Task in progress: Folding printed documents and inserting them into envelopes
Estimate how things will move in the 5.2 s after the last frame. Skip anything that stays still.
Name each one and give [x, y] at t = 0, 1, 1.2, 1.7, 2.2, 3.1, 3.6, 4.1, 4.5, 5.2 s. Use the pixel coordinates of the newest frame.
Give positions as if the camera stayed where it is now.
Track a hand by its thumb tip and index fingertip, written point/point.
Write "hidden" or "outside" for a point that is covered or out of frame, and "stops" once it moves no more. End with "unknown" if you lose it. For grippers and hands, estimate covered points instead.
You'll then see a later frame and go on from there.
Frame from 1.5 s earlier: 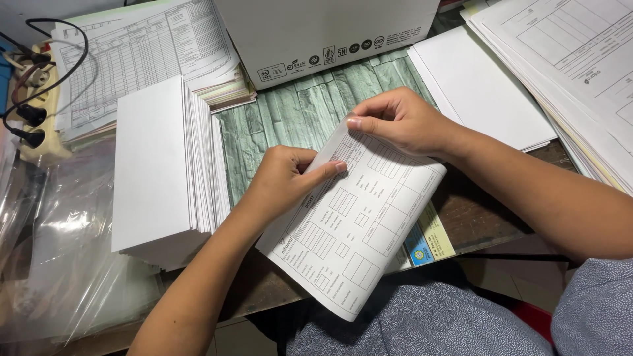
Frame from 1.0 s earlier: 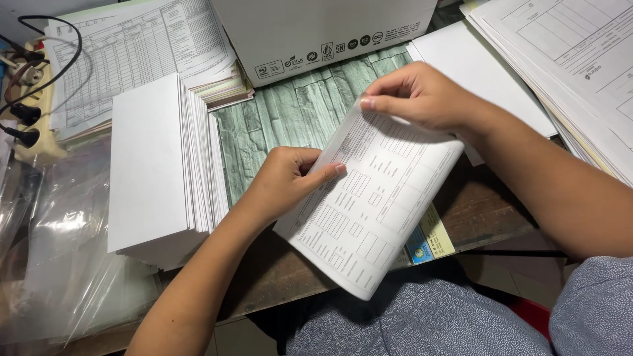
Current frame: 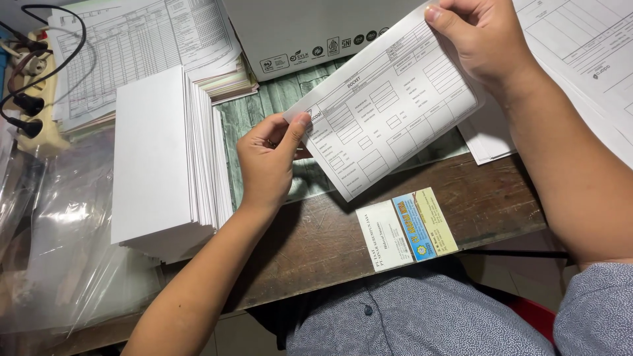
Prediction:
printed docket form: [386, 107] [390, 107] [390, 107] [388, 105] [386, 100] [385, 101] [413, 112] [397, 99] [394, 99] [395, 114]
left hand: [304, 119]/[309, 119] [311, 124]/[314, 124] [311, 124]/[314, 123] [300, 118]/[308, 133] [281, 111]/[288, 108] [283, 111]/[290, 110] [326, 134]/[330, 138] [301, 118]/[302, 107] [294, 113]/[294, 109] [297, 122]/[295, 131]
right hand: [426, 13]/[423, 21] [432, 14]/[431, 15] [432, 13]/[431, 15] [433, 14]/[429, 12] [440, 3]/outside [437, 4]/outside [430, 23]/[440, 22] [442, 0]/[448, 10] [443, 1]/[456, 9] [431, 17]/[441, 18]

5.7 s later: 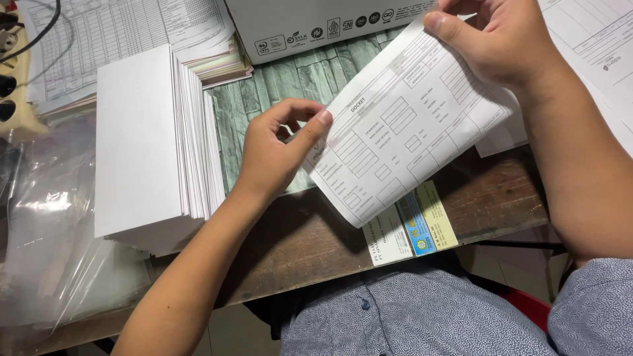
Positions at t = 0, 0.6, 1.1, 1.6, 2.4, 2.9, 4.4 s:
printed docket form: [408, 121] [399, 154] [402, 154] [402, 154] [426, 138] [428, 137] [411, 145]
left hand: [328, 120]/[328, 115] [341, 135]/[343, 134] [341, 138]/[345, 136] [341, 136]/[347, 135] [351, 159]/[353, 156] [350, 158]/[352, 153] [335, 151]/[326, 151]
right hand: [428, 19]/[438, 18] [406, 51]/[414, 47] [406, 53]/[413, 49] [407, 53]/[413, 48] [429, 37]/[432, 35] [430, 34]/[430, 35] [402, 57]/[408, 58]

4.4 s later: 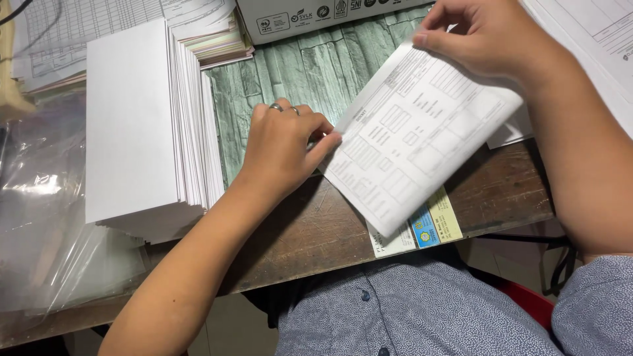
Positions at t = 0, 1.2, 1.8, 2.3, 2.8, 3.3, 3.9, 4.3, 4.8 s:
printed docket form: [419, 133] [384, 141] [384, 144] [385, 139] [381, 143] [378, 138] [351, 150] [357, 155] [354, 158]
left hand: [340, 138]/[330, 138] [353, 166]/[330, 138] [445, 246]/[421, 159] [424, 272]/[411, 190] [445, 256]/[408, 183] [402, 285]/[412, 213] [344, 279]/[340, 222] [352, 166]/[311, 98] [352, 173]/[307, 99]
right hand: [414, 40]/[420, 41] [402, 228]/[374, 161] [429, 240]/[410, 170] [429, 234]/[422, 152] [446, 211]/[458, 128] [445, 212]/[458, 127] [443, 229]/[432, 172] [370, 144]/[363, 96] [371, 120]/[366, 82]

